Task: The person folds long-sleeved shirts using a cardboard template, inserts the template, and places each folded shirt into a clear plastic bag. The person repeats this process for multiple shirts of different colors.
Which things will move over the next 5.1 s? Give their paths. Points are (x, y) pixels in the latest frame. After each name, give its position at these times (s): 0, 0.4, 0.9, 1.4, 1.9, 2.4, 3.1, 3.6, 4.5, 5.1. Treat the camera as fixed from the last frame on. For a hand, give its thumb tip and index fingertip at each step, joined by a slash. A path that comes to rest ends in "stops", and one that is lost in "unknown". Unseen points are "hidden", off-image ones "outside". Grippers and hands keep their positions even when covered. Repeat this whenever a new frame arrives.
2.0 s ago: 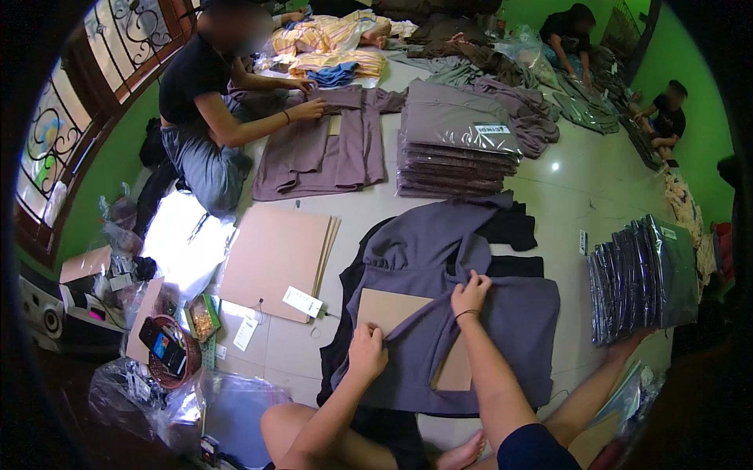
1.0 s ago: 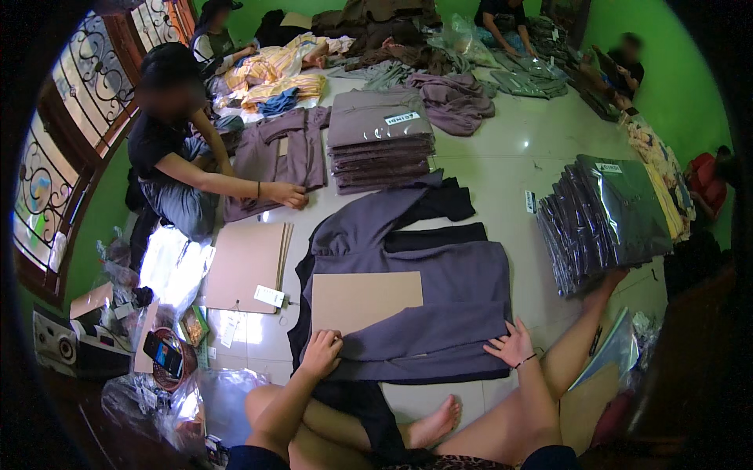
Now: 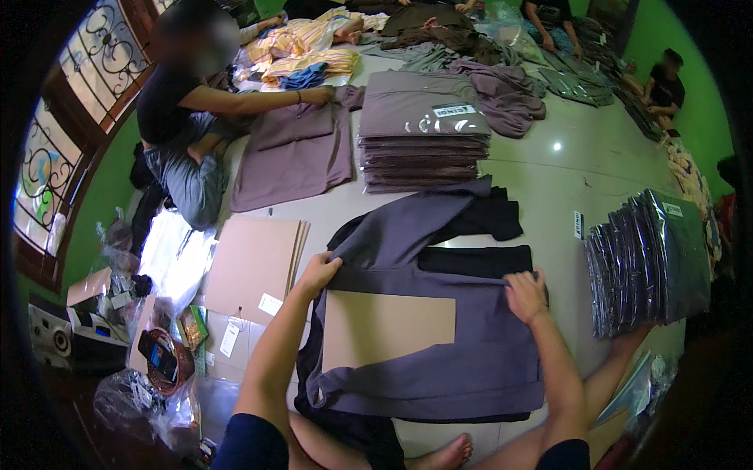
gray-purple long-sleeved shirt: (429, 323) (423, 353) (412, 363) (435, 358) (437, 356) (426, 355) (429, 359) (435, 356) (438, 356) (386, 358)
left hand: (340, 263)/(341, 261) (349, 329)/(340, 313) (352, 335)/(350, 324) (372, 324)/(362, 299) (401, 340)/(386, 313) (394, 336)/(405, 343) (359, 366)/(347, 358) (424, 336)/(430, 311) (525, 335)/(526, 319) (299, 389)/(307, 388)
right hand: (508, 291)/(507, 281) (484, 299)/(485, 289) (462, 280)/(467, 259) (423, 424)/(427, 412) (418, 396)/(405, 396) (420, 411)/(417, 417) (405, 359)/(412, 361) (486, 342)/(483, 329) (519, 402)/(537, 395) (430, 395)/(440, 374)

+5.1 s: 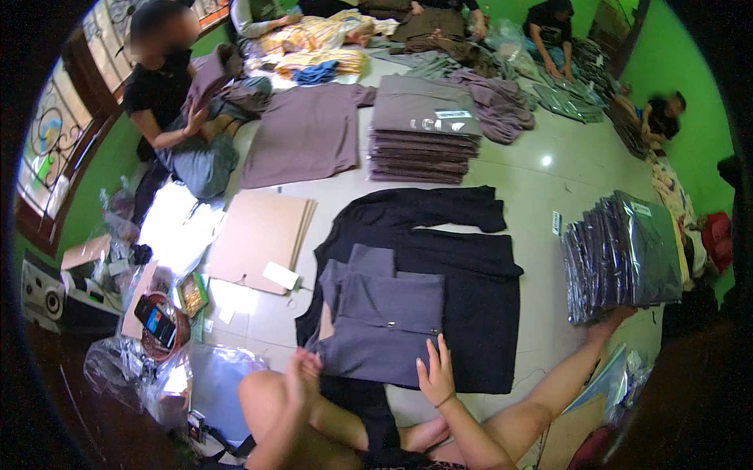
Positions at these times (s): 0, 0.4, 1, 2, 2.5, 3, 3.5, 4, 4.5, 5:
gray-purple long-sleeved shirt: (382, 323) (377, 322) (382, 323) (382, 349) (347, 382) outside (371, 432) (327, 440) (284, 421) (266, 411)
left hand: (298, 352)/(305, 353) (363, 370)/(360, 377) (360, 365)/(361, 368) (365, 370)/(368, 370) (332, 394)/(309, 390) (345, 464)/(335, 452) (285, 447)/(300, 431) (318, 462)/(298, 453) (262, 414)/(269, 393) (223, 413)/(271, 422)
right hand: (421, 360)/(431, 340) (396, 298)/(400, 276) (382, 297)/(397, 266) (381, 381)/(369, 354) (395, 413)/(395, 397) outside/(416, 467) (410, 442)/(400, 423) (359, 449)/(354, 433) (308, 433)/(302, 400) (311, 441)/(298, 409)

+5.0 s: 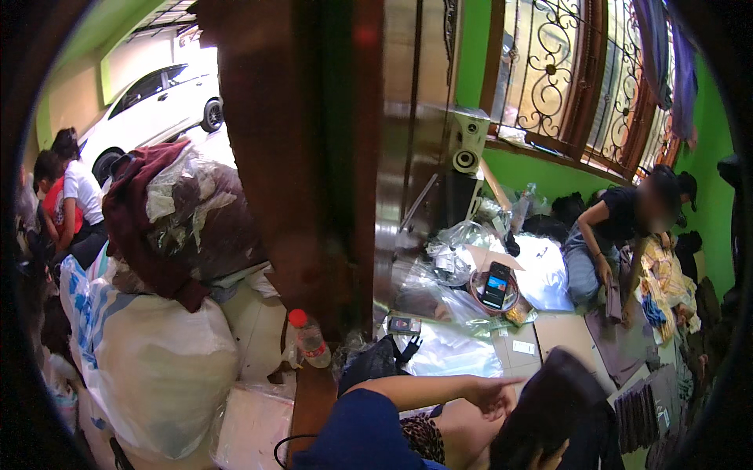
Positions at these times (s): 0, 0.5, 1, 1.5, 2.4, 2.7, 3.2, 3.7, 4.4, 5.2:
gray-purple long-sleeved shirt: (551, 411) (520, 429) (503, 420) (512, 412) (503, 424) (523, 440) (499, 463) (537, 437) (537, 467) outside
clear plastic bag: hidden hidden (447, 356) (451, 353) (454, 305) (503, 355) (482, 386) (565, 423) (582, 438) (570, 460)
left hand: (524, 382)/(511, 413) (520, 421)/(518, 409) (460, 375)/(452, 376) (441, 381)/(440, 379) (455, 273)/(457, 277) (486, 389)/(485, 389) (492, 389)/(495, 391) (509, 462)/(535, 453) (527, 426)/(530, 430) (538, 449)/(535, 441)
right hand: (539, 444)/(557, 428) (495, 463)/(518, 444) (471, 455)/(487, 441) (475, 452)/(488, 438) (472, 453)/(488, 439) (498, 469)/(514, 452) outside/(499, 461) (514, 460)/(533, 446) outside outside

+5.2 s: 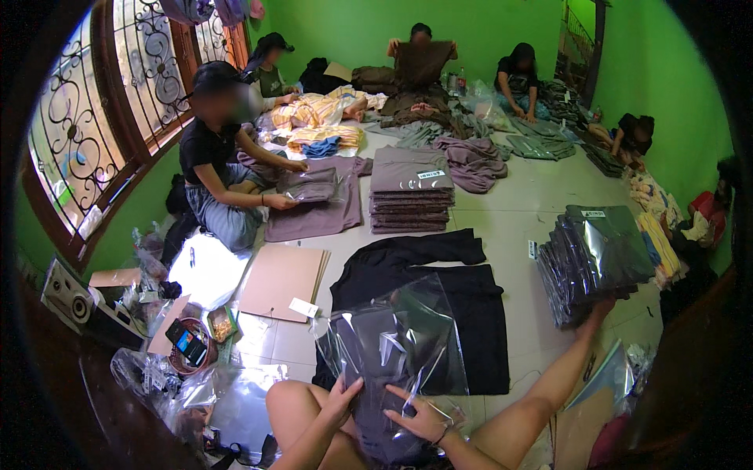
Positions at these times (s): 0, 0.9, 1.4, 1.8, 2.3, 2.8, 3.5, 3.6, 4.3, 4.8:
gray-purple long-sleeved shirt: (391, 378) (409, 336) (421, 340) (409, 345) (404, 340) (404, 343) (409, 343) (408, 345) (421, 345) (418, 305)
brown cardboard template: hidden hidden hidden hidden (425, 383) (421, 385) (414, 389) (415, 387) (422, 359) (427, 339)
clear plastic bag: (394, 341) (410, 326) (414, 331) (407, 336) (403, 335) (405, 338) (408, 339) (407, 340) (423, 340) (417, 314)
left hand: (360, 378)/(355, 366) (393, 361)/(394, 366) (395, 359)/(395, 367) (385, 361)/(388, 363) (372, 358)/(366, 358) (362, 360)/(366, 362) (356, 380)/(355, 378) (352, 371)/(349, 366) (324, 269)/(326, 260) (364, 366)/(360, 355)
right hand: (386, 414)/(387, 387) (413, 360)/(423, 338) (414, 367)/(412, 348) (402, 385)/(402, 367) (455, 356)/(460, 354) (444, 373)/(443, 375) (455, 390)/(454, 392) (461, 385)/(460, 388) (538, 302)/(529, 309) (464, 375)/(469, 367)

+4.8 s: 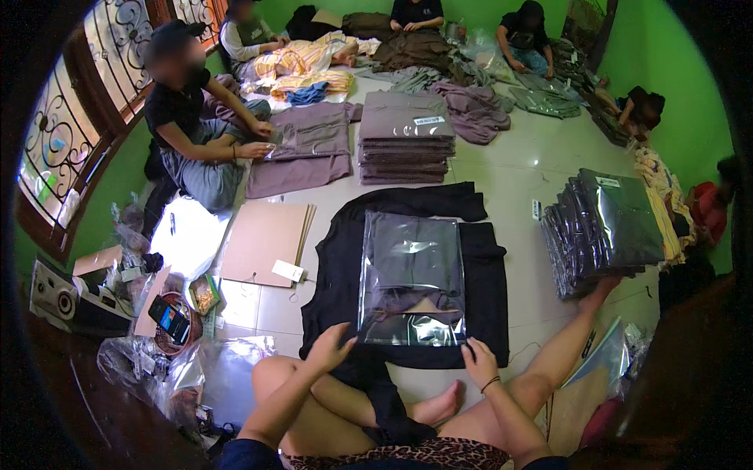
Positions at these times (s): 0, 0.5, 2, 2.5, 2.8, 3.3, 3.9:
left hand: (354, 337)/(349, 324) (369, 326)/(365, 318) (365, 337)/(362, 339) (360, 335)/(361, 341) (362, 335)/(362, 339) (355, 332)/(366, 315) (354, 338)/(356, 332)
right hand: (462, 347)/(467, 338) (439, 327)/(443, 322) (376, 354)/(379, 350) (365, 351)/(365, 347) (537, 357)/(534, 361) (511, 346)/(514, 331) (462, 335)/(462, 331)

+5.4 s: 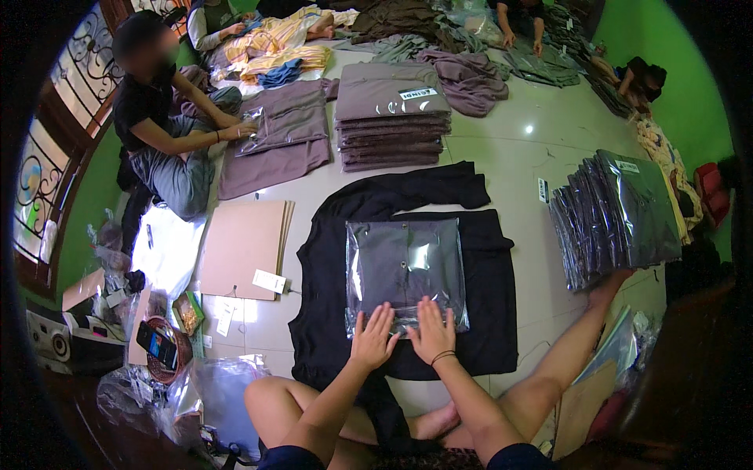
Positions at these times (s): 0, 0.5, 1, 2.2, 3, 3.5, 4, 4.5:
gray-purple long-sleeved shirt: (406, 276) (406, 288) (415, 310) (400, 285) (417, 338) (590, 296) (647, 209) (639, 211)
clear plastic bag: (406, 278) (406, 287) (415, 307) (400, 286) (417, 333) (593, 290) (647, 210) (639, 211)
left hand: (396, 334)/(387, 309) (348, 317)/(347, 319) (320, 305)/(336, 319) (408, 296)/(403, 270) (407, 372)/(409, 354) outside/(447, 437) (357, 368)/(358, 363) (364, 370)/(363, 364)
right hand: (414, 328)/(423, 303) (467, 311)/(467, 316) (511, 313)/(504, 319) (404, 293)/(409, 270) (452, 376)/(451, 367) (631, 358)/(628, 321) (653, 239)/(648, 243) (654, 244)/(649, 257)

